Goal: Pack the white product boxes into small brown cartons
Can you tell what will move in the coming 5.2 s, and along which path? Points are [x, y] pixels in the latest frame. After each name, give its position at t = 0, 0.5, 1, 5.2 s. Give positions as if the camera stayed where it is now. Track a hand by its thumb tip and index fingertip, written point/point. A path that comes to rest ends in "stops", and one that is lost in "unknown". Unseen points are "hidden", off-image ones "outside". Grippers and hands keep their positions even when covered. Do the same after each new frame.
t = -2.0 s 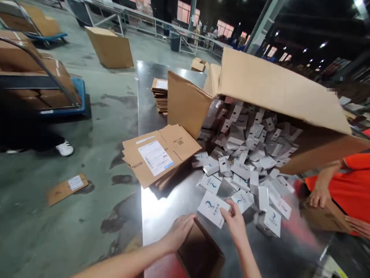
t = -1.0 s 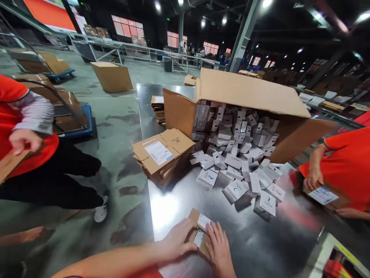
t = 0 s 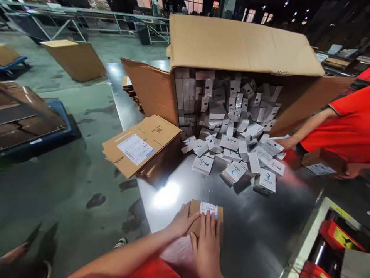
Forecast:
small brown carton: [206, 219] [255, 205] hidden hidden
small brown carton: [142, 144] [142, 144] [142, 144] [208, 228]
white product box: [234, 172] [234, 172] [234, 172] [204, 227]
right hand: [191, 231]/[201, 215] [238, 207]/[244, 197] [255, 200]/[261, 192] [210, 242]/[213, 217]

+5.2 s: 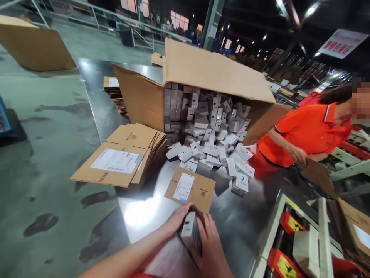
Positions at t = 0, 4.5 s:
small brown carton: [194, 230] outside
left hand: [191, 206]/[195, 211] [215, 267]/[204, 253]
right hand: [195, 244]/[198, 218] [218, 268]/[217, 249]

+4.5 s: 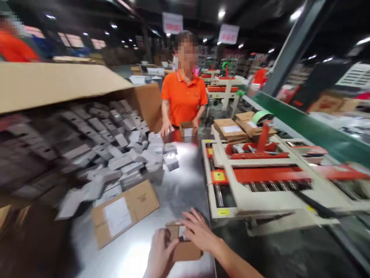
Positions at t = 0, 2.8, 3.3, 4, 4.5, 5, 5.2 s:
small brown carton: [125, 212] [120, 238] [134, 247] [109, 254] [111, 251] [113, 251] [120, 243]
white product box: [109, 194] [109, 194] [109, 194] [109, 194] [103, 210] [112, 242] [109, 248]
left hand: [176, 239]/[167, 242] [73, 246]/[84, 241] [113, 257]/[104, 258] outside/[82, 265] [80, 262]/[87, 251] [81, 249]/[98, 236] [80, 247]/[91, 239]
right hand: [179, 236]/[174, 226] [138, 222]/[152, 199] [156, 234]/[146, 234] [135, 253]/[123, 260] [113, 210]/[109, 198] [130, 243]/[122, 225] [142, 224]/[134, 210]

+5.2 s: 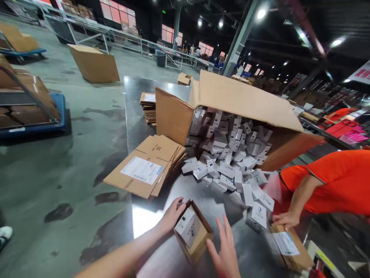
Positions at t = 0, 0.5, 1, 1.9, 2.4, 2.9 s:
small brown carton: [194, 233] [197, 232] [201, 241] [202, 248] [198, 247] [197, 258]
white product box: [188, 226] [187, 224] [196, 235] [199, 247] [197, 248] [195, 254]
left hand: [186, 204]/[185, 200] [190, 204]/[190, 206] [194, 210]/[196, 215] [195, 237]/[200, 221] [190, 237]/[199, 230] outside/[189, 268]
right hand: [208, 240]/[213, 221] [188, 233]/[190, 209] [218, 246]/[226, 229] [214, 246]/[219, 231] [211, 244]/[215, 232] [205, 245]/[217, 233]

